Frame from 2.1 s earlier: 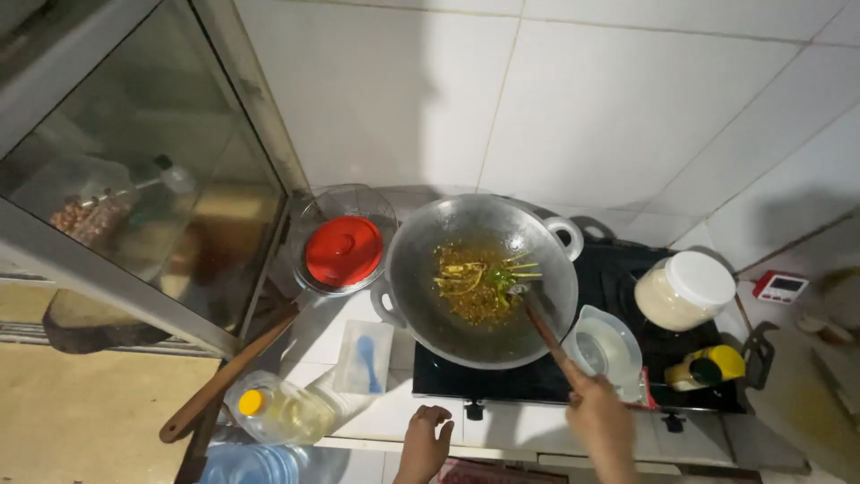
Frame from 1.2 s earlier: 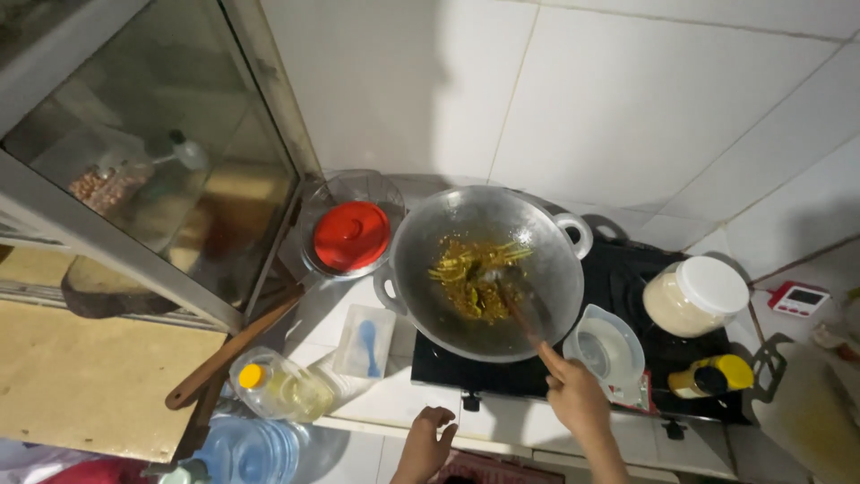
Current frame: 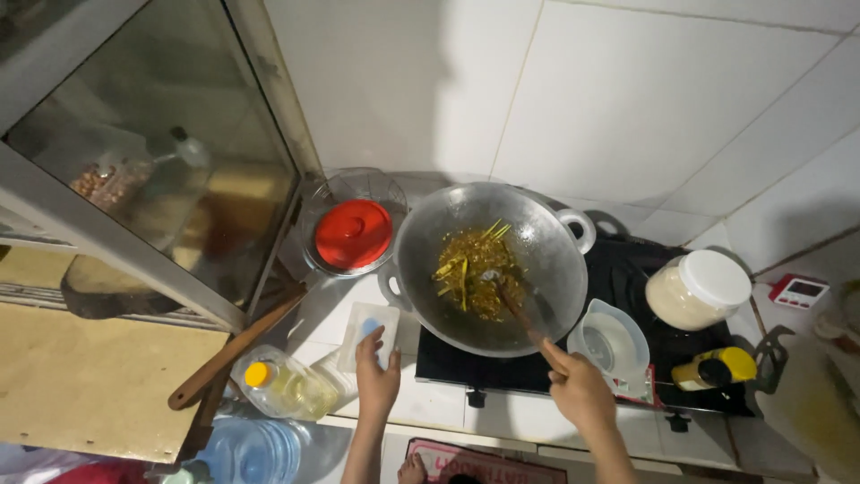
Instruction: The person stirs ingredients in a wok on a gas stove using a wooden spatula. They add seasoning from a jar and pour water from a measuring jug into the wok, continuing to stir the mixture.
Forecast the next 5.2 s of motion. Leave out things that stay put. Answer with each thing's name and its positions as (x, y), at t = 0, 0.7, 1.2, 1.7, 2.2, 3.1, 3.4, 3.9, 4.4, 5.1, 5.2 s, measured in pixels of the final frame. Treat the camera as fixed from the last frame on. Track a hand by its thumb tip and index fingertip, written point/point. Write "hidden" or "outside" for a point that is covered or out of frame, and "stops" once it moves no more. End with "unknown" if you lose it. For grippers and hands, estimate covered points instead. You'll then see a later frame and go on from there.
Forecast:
wooden-handled metal spatula: (532, 332) (499, 287) (515, 286) (528, 292) (540, 318) (536, 338) (551, 338) stops
small glass spice jar of yellow powder: (692, 375) (692, 375) (692, 375) (692, 375) (692, 375) (692, 375) (692, 375) (691, 373) (679, 370) (716, 365) (696, 368)
black flip-top spice jar cap: (715, 372) (715, 372) (715, 372) (715, 372) (715, 372) (715, 372) (715, 372) (711, 370) (691, 365) (729, 377) (714, 380)
left hand: (393, 349)/(382, 328) (381, 295)/(377, 294) (376, 298)/(380, 297) (375, 301)/(378, 296) (378, 303)/(378, 297) (415, 316)/(415, 313) (504, 381)/(509, 381) (539, 389)/(547, 386) (559, 384)/(565, 381) (612, 402)/(620, 372) (618, 402)/(625, 353)
right hand: (558, 377)/(546, 338) (510, 323)/(507, 292) (526, 326)/(525, 292) (545, 339)/(540, 303) (559, 364)/(546, 323) (552, 385)/(550, 351) (631, 392)/(637, 370) (693, 390)/(736, 377) (673, 368)/(702, 364) (682, 373)/(727, 361) (664, 378)/(705, 357)

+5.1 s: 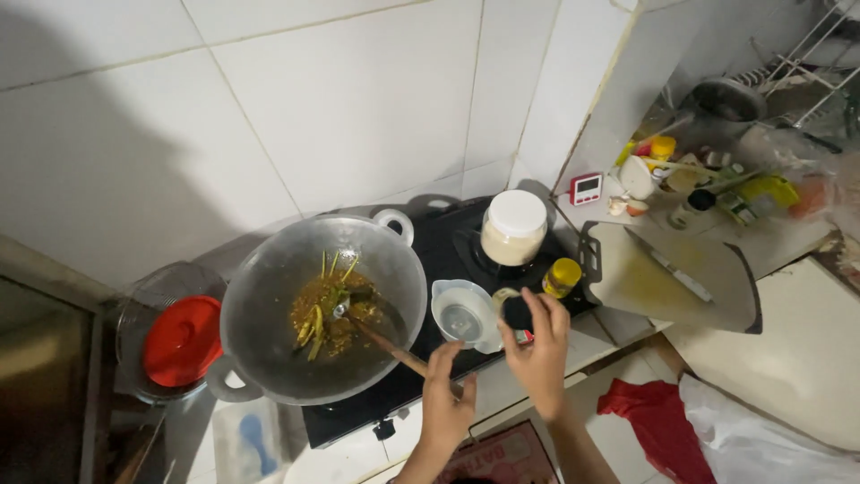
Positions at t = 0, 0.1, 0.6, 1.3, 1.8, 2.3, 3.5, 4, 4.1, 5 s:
small glass spice jar of yellow powder: (509, 304) (489, 319) (371, 383) (321, 411) (329, 372) (300, 279) (329, 249) (331, 231) (320, 237) (326, 352)
black flip-top spice jar cap: (517, 312) (500, 325) (374, 374) (321, 406) (319, 382) (271, 298) (305, 267) (296, 237) (282, 242) (321, 346)
left hand: (471, 373)/(465, 343) (474, 371)/(456, 327) (390, 385)/(381, 359) (352, 410)/(335, 382) (366, 371)/(300, 331) (301, 396)/(278, 382) (288, 385)/(274, 373) (289, 383)/(279, 371) (291, 382)/(281, 370) (336, 361)/(310, 333)
right hand: (501, 320)/(524, 291) (485, 335)/(503, 300) (377, 388)/(377, 348) (346, 330)/(357, 377) (358, 349)/(344, 342) (303, 293)/(316, 251) (333, 247)/(344, 227) (337, 238)/(358, 212) (325, 252)/(347, 222) (351, 330)/(327, 341)

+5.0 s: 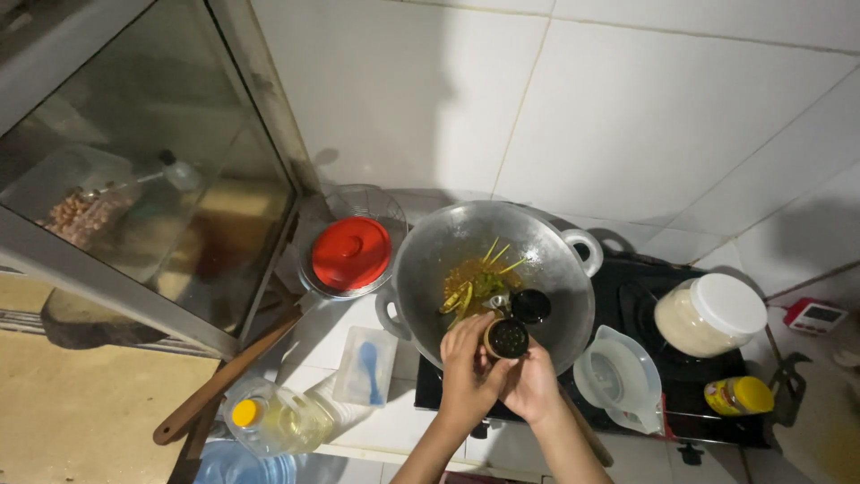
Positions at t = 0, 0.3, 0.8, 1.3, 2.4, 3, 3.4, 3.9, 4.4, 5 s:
wooden-handled metal spatula: (567, 401) (567, 401) (567, 401) (483, 386) (451, 395) (476, 379) (529, 414) stops
small glass spice jar of yellow powder: (504, 343) (637, 295) (531, 286) (576, 283) (550, 278) (548, 311) (547, 346) (516, 370) (513, 377) (489, 334)
black flip-top spice jar cap: (509, 337) (591, 275) (500, 285) (542, 272) (520, 269) (539, 293) (553, 333) (524, 356) (529, 355) (519, 331)
left hand: (514, 358)/(496, 317) (476, 360)/(452, 327) (563, 436)/(545, 420) (510, 390)/(508, 406) (467, 381)/(466, 409) (504, 398)/(499, 404) (543, 404)/(506, 345) (527, 386)/(514, 366) (507, 391)/(498, 366) (485, 354)/(480, 324)
right hand: (512, 329)/(488, 328) (640, 308)/(687, 301) (529, 287)/(549, 277) (582, 284)/(594, 275) (551, 282)/(574, 268) (571, 309)/(543, 306) (548, 345)/(517, 347) (514, 380)/(528, 329) (510, 343)/(518, 356) (499, 341)/(496, 309)

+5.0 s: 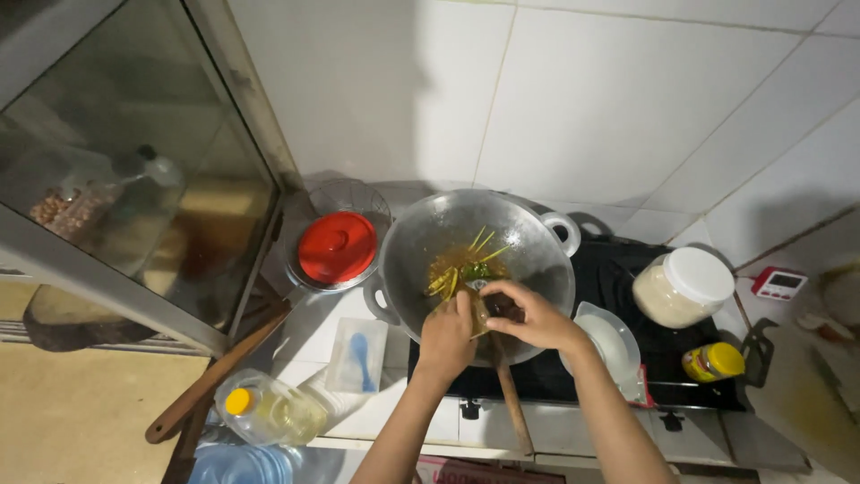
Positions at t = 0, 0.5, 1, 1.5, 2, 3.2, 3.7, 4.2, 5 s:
wooden-handled metal spatula: (501, 364) (501, 364) (501, 364) (501, 364) (501, 364) (501, 364) (501, 364) (484, 316) (484, 304)
small glass spice jar of yellow powder: (474, 315) (466, 302) (470, 298) (482, 295) (484, 280) (511, 238) (511, 242) (514, 251) (528, 243)
black flip-top spice jar cap: (501, 307) (533, 264) (506, 297) (509, 318) (497, 312) (533, 244) (535, 246) (538, 257) (550, 261)
left hand: (471, 334)/(465, 305) (481, 323)/(459, 291) (486, 316)/(464, 286) (501, 312)/(478, 282) (497, 290)/(474, 257) (517, 397)/(513, 395) (510, 387)/(494, 386) (507, 376)/(507, 396) (503, 369)/(507, 386)
right hand: (483, 316)/(479, 288) (525, 274)/(522, 246) (494, 291)/(489, 282) (511, 296)/(492, 302) (506, 283)/(493, 285) (511, 243)/(529, 229) (512, 242)/(524, 232) (514, 257)/(532, 239) (527, 261)/(550, 245)

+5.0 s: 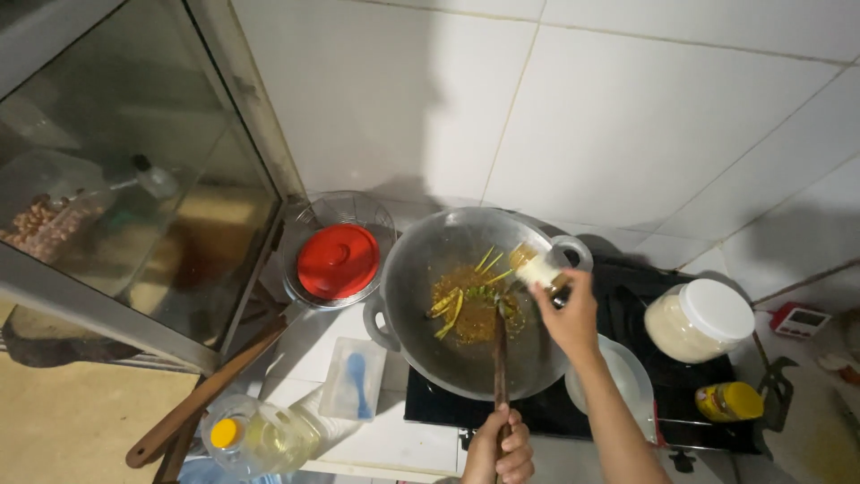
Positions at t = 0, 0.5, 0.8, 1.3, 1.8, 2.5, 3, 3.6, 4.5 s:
wooden-handled metal spatula: (501, 372) (514, 374) (507, 376) (499, 373) (491, 355) (503, 384) (499, 380) (478, 369) (460, 366)
small glass spice jar of yellow powder: (537, 270) (531, 285) (545, 271) (548, 275) (538, 300) (554, 274) (551, 290) (542, 292) (543, 311)
black flip-top spice jar cap: (560, 290) (555, 305) (572, 301) (575, 303) (564, 323) (577, 308) (572, 323) (579, 301) (573, 314)
left hand: (507, 403)/(511, 421) (512, 411)/(514, 431) (506, 412)/(510, 434) (501, 407)/(505, 426) (494, 390)/(500, 414) (506, 415)/(510, 439) (507, 415)/(510, 441) (490, 424)/(489, 434) (472, 418)/(468, 435)
right hand: (536, 289)/(561, 273) (530, 304)/(556, 286) (547, 294)/(577, 272) (551, 294)/(579, 272) (542, 316)/(562, 294) (553, 299)/(588, 277) (551, 313)/(579, 289) (555, 292)/(561, 282) (545, 309)/(562, 299)

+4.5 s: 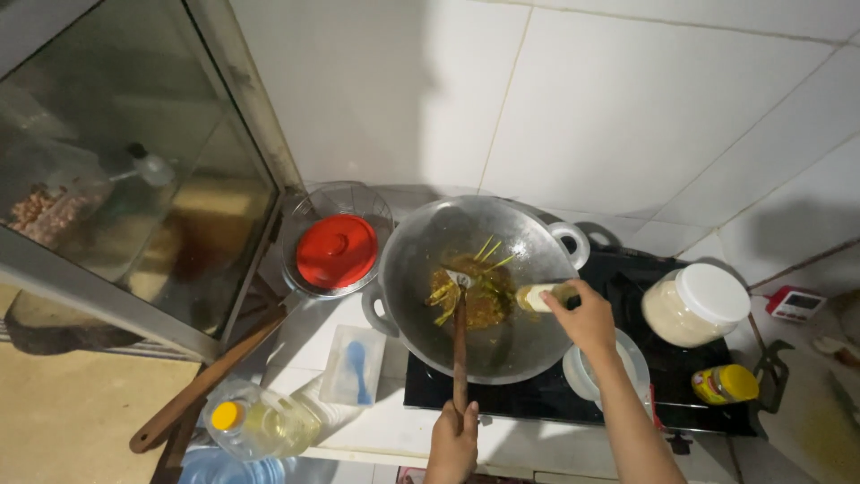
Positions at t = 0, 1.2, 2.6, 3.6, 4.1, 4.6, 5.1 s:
wooden-handled metal spatula: (460, 354) (463, 356) (467, 371) (500, 362) stops
small glass spice jar of yellow powder: (542, 297) (541, 299) (554, 289) (503, 369) (509, 421) (515, 432) (570, 452)
black flip-top spice jar cap: (571, 300) (570, 297) (585, 297) (558, 366) (540, 413) (549, 426) (600, 433)
left hand: (472, 403)/(469, 420) (475, 404)/(475, 420) (477, 413)/(475, 422) (536, 385)/(512, 340) (509, 452)/(494, 411) (501, 459)/(493, 429) (560, 483)/(551, 444)
right hand: (544, 295)/(560, 286) (540, 291)/(563, 287) (561, 286)/(581, 277) (523, 346)/(488, 353) (534, 430)/(516, 384) (546, 442)/(530, 403) (586, 417)/(582, 432)

